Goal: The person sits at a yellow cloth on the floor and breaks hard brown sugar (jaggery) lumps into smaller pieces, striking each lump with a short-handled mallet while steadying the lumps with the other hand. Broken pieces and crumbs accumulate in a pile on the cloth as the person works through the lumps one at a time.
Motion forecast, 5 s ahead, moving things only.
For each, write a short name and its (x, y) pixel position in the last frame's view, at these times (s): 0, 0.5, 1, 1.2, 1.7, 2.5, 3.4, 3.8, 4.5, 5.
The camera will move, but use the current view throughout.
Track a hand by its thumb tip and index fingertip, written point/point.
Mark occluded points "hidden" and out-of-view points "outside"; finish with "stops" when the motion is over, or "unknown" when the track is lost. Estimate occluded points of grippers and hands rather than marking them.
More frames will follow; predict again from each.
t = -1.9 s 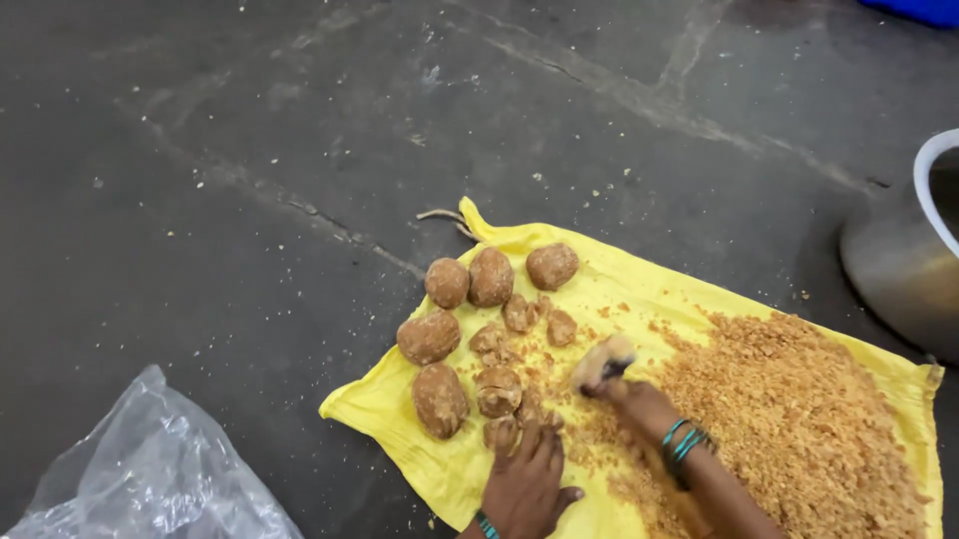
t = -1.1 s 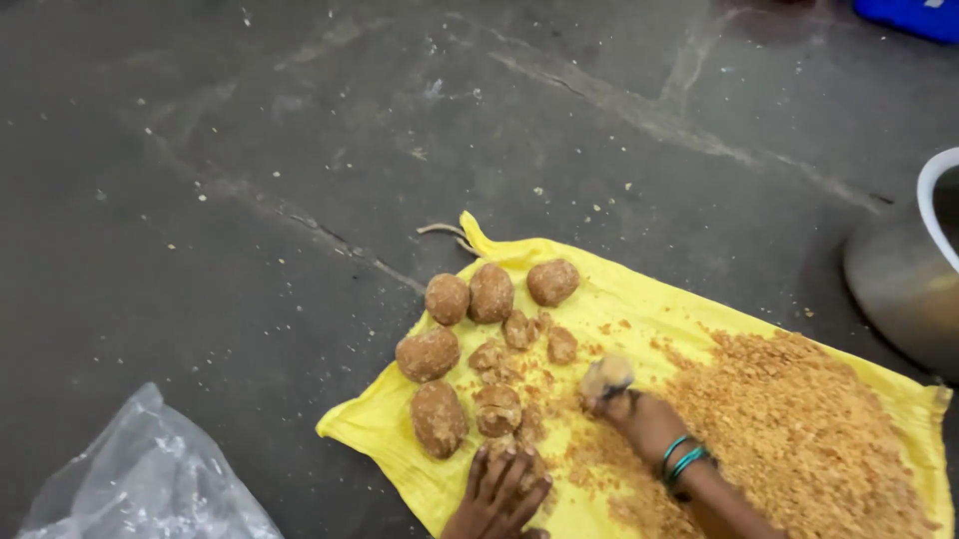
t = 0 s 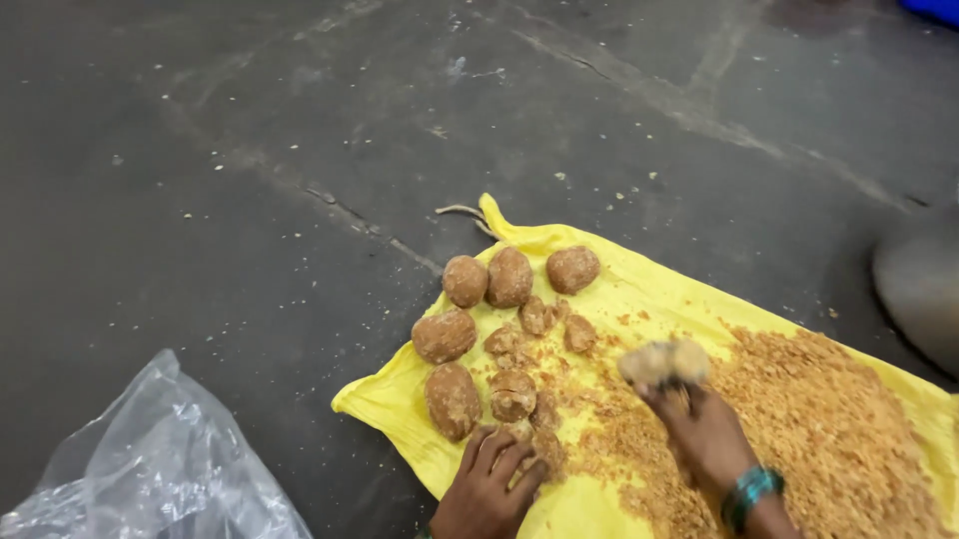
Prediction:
wooden-handled mallet: (670, 386) (659, 384) (727, 421) (717, 417) (682, 427) (690, 404) (717, 425) (733, 408) (651, 389) (649, 383)
small jaggery piece: (545, 410) (541, 413) (619, 418) (619, 418) (619, 418) hidden hidden hidden hidden hidden
left hand: (540, 495)/(543, 466) (540, 424)/(539, 413) (568, 408)/(570, 390) (554, 419)/(553, 396) outside/(567, 532) outside outside outside outside outside/(543, 486)
right hand: (636, 395)/(648, 417) (624, 387)/(641, 406) (694, 424)/(708, 465) (674, 415)/(683, 437) (665, 425)/(679, 428) (658, 399)/(662, 430) (682, 419)/(680, 430) (721, 409)/(721, 443) (634, 388)/(646, 406) (630, 362)/(632, 396)

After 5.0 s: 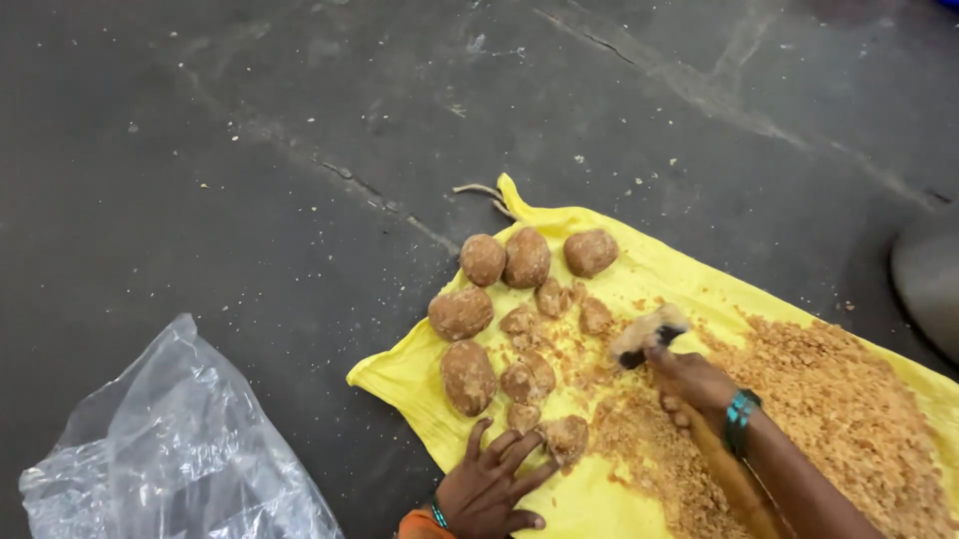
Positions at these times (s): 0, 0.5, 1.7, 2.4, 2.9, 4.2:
wooden-handled mallet: (668, 374) (676, 401) (702, 362) (679, 360) (660, 368) (666, 390)
left hand: (545, 531)/(556, 469) outside/(551, 461) outside/(550, 465) outside/(549, 461) outside/(545, 466) (516, 512)/(524, 483)
right hand: (651, 352)/(650, 386) (659, 393)/(659, 426) (672, 341)/(686, 365) (652, 354)/(662, 391) (620, 374)/(637, 381) (655, 359)/(642, 396)

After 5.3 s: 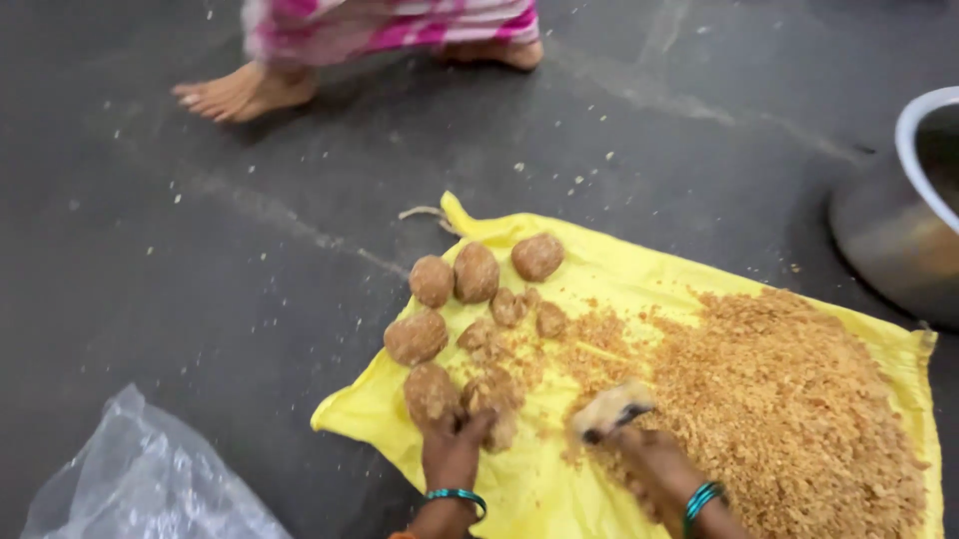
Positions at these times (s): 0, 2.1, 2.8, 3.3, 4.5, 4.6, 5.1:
wooden-handled mallet: (622, 430) (832, 357) (788, 367) (697, 399) (660, 423) (655, 421) (715, 396)
left hand: (492, 412)/(480, 420) outside (526, 537)/(530, 493) (510, 496)/(531, 469) (485, 496)/(484, 487) (500, 478)/(493, 469) (336, 497)/(332, 463)
right hand: (607, 428)/(609, 452) (793, 346)/(799, 365) (739, 369)/(748, 402) (675, 402)/(688, 396) (630, 433)/(656, 440) (629, 433)/(661, 433) (680, 411)/(694, 404)

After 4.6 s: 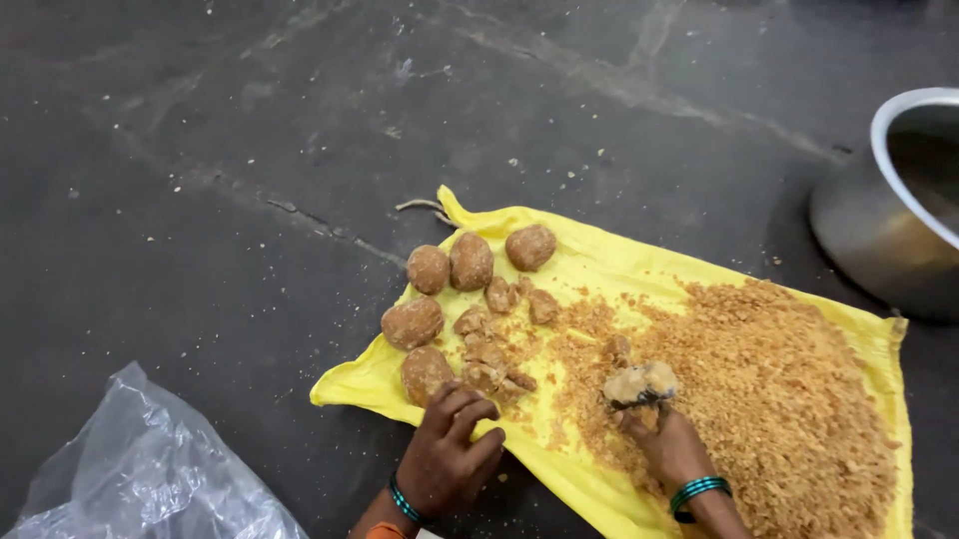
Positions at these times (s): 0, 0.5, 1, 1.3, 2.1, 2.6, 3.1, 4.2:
wooden-handled mallet: (646, 407) (701, 378) (691, 363) (651, 357) (650, 389) (662, 373) (651, 352) (661, 356)
left hand: (497, 454)/(490, 446) (337, 481)/(332, 448) unknown
right hand: (621, 418)/(651, 419) (668, 392)/(682, 386) (665, 370)/(676, 373) (642, 351)/(636, 372) (622, 398)/(642, 406) (634, 373)/(651, 394) (640, 340)/(647, 374) (641, 343)/(662, 374)

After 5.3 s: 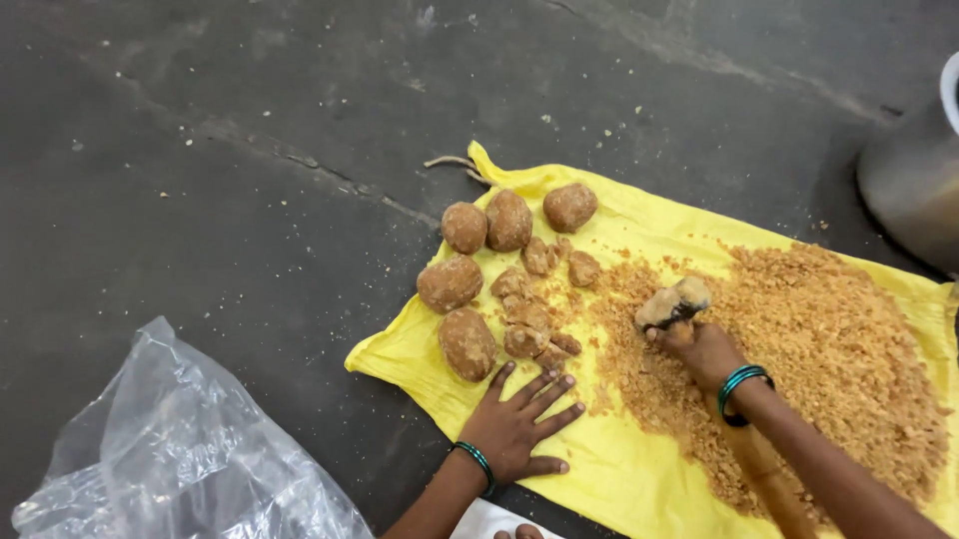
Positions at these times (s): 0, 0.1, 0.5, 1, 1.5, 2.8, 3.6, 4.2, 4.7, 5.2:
wooden-handled mallet: (685, 331) (701, 327) (694, 363) (672, 377) (728, 288) (708, 367) (588, 449) (594, 472) stops
pile of crushed jaggery: (794, 367) (794, 367) (794, 367) (794, 367) (794, 367) (794, 367) (794, 367) (788, 373) (777, 377) (787, 367)
left hand: (566, 470)/(581, 405) (564, 470)/(579, 405) (565, 472)/(580, 407) (566, 466)/(579, 403) (568, 468)/(582, 404) (561, 470)/(577, 397) (442, 489)/(452, 477) (615, 350)/(644, 302) (480, 448)/(503, 416) (519, 450)/(530, 392)
right hand: (661, 335)/(684, 354) (673, 322)/(691, 348) (679, 361)/(693, 387) (678, 373)/(686, 388) (709, 279)/(708, 306) (690, 383)/(704, 390) (582, 468)/(610, 450) (615, 409)/(612, 370) (738, 384)/(732, 374) (593, 304)/(600, 289)

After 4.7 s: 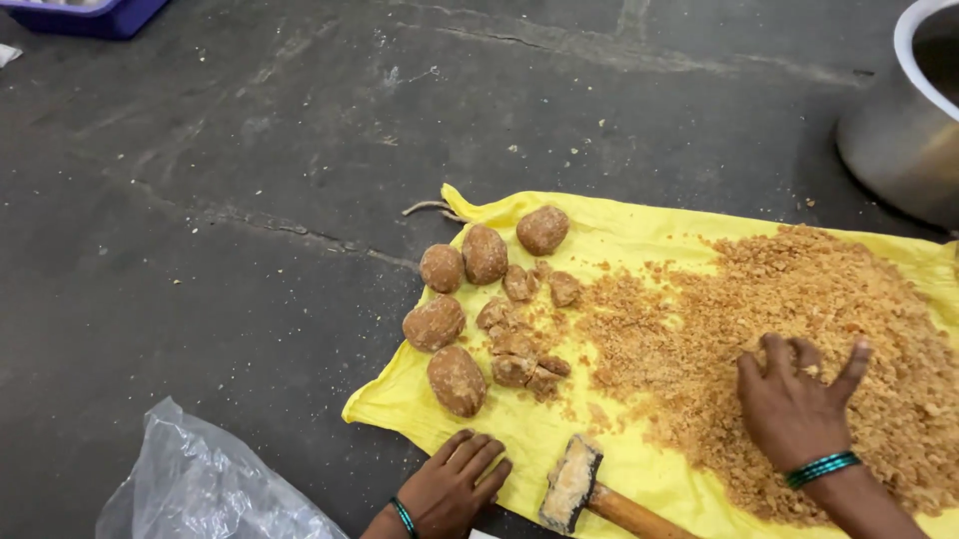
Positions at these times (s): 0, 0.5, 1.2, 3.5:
wooden-handled mallet: (604, 500) (604, 500) (604, 500) (647, 404)
left hand: (488, 487)/(506, 451) (531, 483)/(530, 422) (536, 491)/(536, 428) (524, 457)/(524, 425)
right hand: (742, 383)/(736, 373) (583, 322)/(589, 306) (662, 385)/(651, 349) (635, 437)/(650, 430)

